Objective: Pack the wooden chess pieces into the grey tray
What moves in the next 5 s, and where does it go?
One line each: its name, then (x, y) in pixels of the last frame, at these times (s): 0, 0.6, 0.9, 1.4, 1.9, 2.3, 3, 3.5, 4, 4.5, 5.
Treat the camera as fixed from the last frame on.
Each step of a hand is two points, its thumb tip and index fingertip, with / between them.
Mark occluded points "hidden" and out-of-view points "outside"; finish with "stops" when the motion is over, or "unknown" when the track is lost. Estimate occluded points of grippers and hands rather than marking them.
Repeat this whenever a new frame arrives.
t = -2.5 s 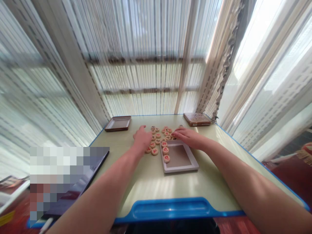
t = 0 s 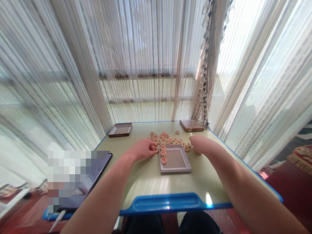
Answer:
round wooden chess piece with red character: (156, 149) (155, 148) (156, 148) (155, 147) (156, 146) (156, 140) (163, 138) (164, 137) (168, 144) (164, 158) (164, 158)
left hand: (156, 150)/(156, 148) (152, 147)/(156, 146) (157, 149)/(155, 150) (158, 148)/(157, 148) (156, 148)/(155, 150) (157, 141)/(158, 137) (164, 141)/(166, 137) (164, 141)/(167, 136) (162, 144)/(163, 143) (158, 141)/(156, 147) (158, 142)/(155, 148)
right hand: (191, 148)/(191, 148) (191, 143)/(188, 142) (183, 141)/(181, 142) (176, 141)/(174, 143) (179, 136)/(173, 137) (174, 136)/(170, 135) (164, 137)/(164, 136) (166, 140)/(163, 137) (168, 148)/(167, 144) (166, 161)/(164, 158) (165, 161)/(164, 159)

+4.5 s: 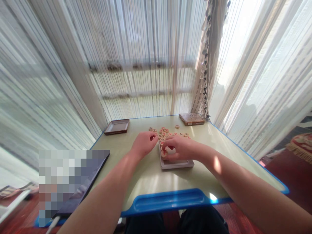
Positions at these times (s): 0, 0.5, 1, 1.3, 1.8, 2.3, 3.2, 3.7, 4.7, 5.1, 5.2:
left hand: (158, 137)/(156, 142) (158, 138)/(155, 144) (158, 136)/(155, 143) (154, 135)/(157, 133) (155, 137)/(159, 134) (153, 134)/(152, 128) (159, 138)/(162, 138) (159, 140)/(160, 145) (162, 142)/(161, 147) (160, 143)/(159, 146) (160, 142)/(158, 146)
right hand: (167, 157)/(165, 154) (166, 157)/(165, 155) (166, 150)/(163, 146) (167, 133)/(164, 130) (167, 132)/(165, 133) (174, 134)/(172, 132) (169, 133)/(166, 134) (170, 134)/(168, 133) (171, 134)/(172, 133) (169, 138)/(170, 136) (169, 139)/(171, 137)

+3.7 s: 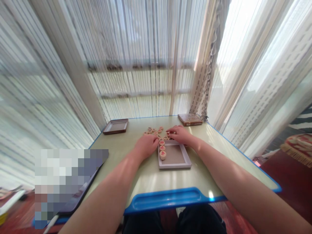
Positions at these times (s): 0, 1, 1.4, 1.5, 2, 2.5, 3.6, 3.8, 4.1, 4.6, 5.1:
round wooden chess piece with red character: hidden (171, 135) (168, 137) (168, 138) (170, 156) (166, 162) (160, 166) stops
right hand: (169, 135)/(167, 134) (170, 134)/(171, 133) (168, 138)/(169, 136) (168, 139)/(170, 137) (172, 155)/(172, 153) (167, 163)/(170, 161) (166, 164)/(171, 159) (166, 160)/(171, 158) (164, 160)/(169, 157) (163, 153)/(168, 152) (163, 147)/(168, 147)

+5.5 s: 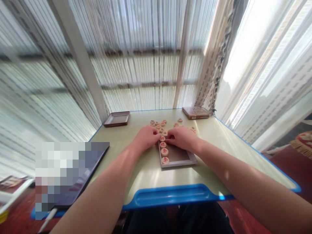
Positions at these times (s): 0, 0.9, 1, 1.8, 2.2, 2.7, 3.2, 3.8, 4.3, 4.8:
left hand: (160, 135)/(157, 141) (153, 124)/(154, 123) (152, 124)/(154, 123) (149, 130)/(158, 127) (149, 129)/(156, 125) (148, 129)/(155, 126) (160, 128)/(164, 128) (145, 126)/(151, 122) (148, 126)/(151, 123) (150, 127)/(154, 125)
right hand: (166, 141)/(170, 140) (171, 130)/(168, 130) (172, 129)/(168, 129) (166, 122)/(163, 121) (166, 124)/(164, 122) (166, 125)/(163, 123) (167, 129)/(162, 125) (181, 126)/(179, 125) (180, 126)/(178, 124) (178, 128)/(177, 126)

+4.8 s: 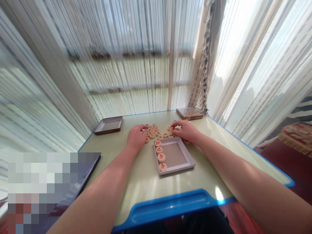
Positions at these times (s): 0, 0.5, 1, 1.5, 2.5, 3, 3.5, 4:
round wooden chess piece with red character: (152, 136) (152, 136) (151, 135) (157, 130) (165, 133) (164, 164) (161, 166) (163, 168)
left hand: (144, 132)/(149, 129) (152, 135)/(152, 134) (154, 137)/(155, 130) (159, 131)/(154, 120) (159, 128)/(160, 130) (150, 127)/(151, 129) stops
right hand: (173, 131)/(172, 129) (172, 132)/(170, 130) (172, 129)/(169, 129) (163, 135)/(160, 129) (166, 138)/(165, 134) (170, 170)/(163, 162) (166, 173)/(161, 163) (167, 170)/(161, 165)

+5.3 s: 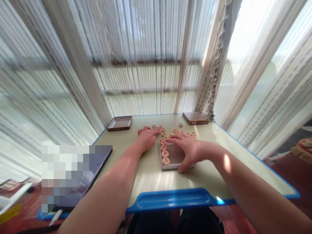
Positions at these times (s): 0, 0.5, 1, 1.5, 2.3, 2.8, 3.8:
round wooden chess piece with red character: hidden (157, 134) (167, 132) (169, 131) (168, 144) stops
left hand: (156, 134)/(161, 132) (159, 135)/(158, 134) (169, 135)/(168, 125) (167, 132)/(170, 129) (163, 135)/(165, 134) (165, 137)/(166, 137) (164, 140)/(166, 140)
right hand: (182, 172)/(166, 140) (169, 152)/(165, 136) (169, 133)/(168, 131) (169, 133)/(169, 131) (169, 146)/(170, 143) stops

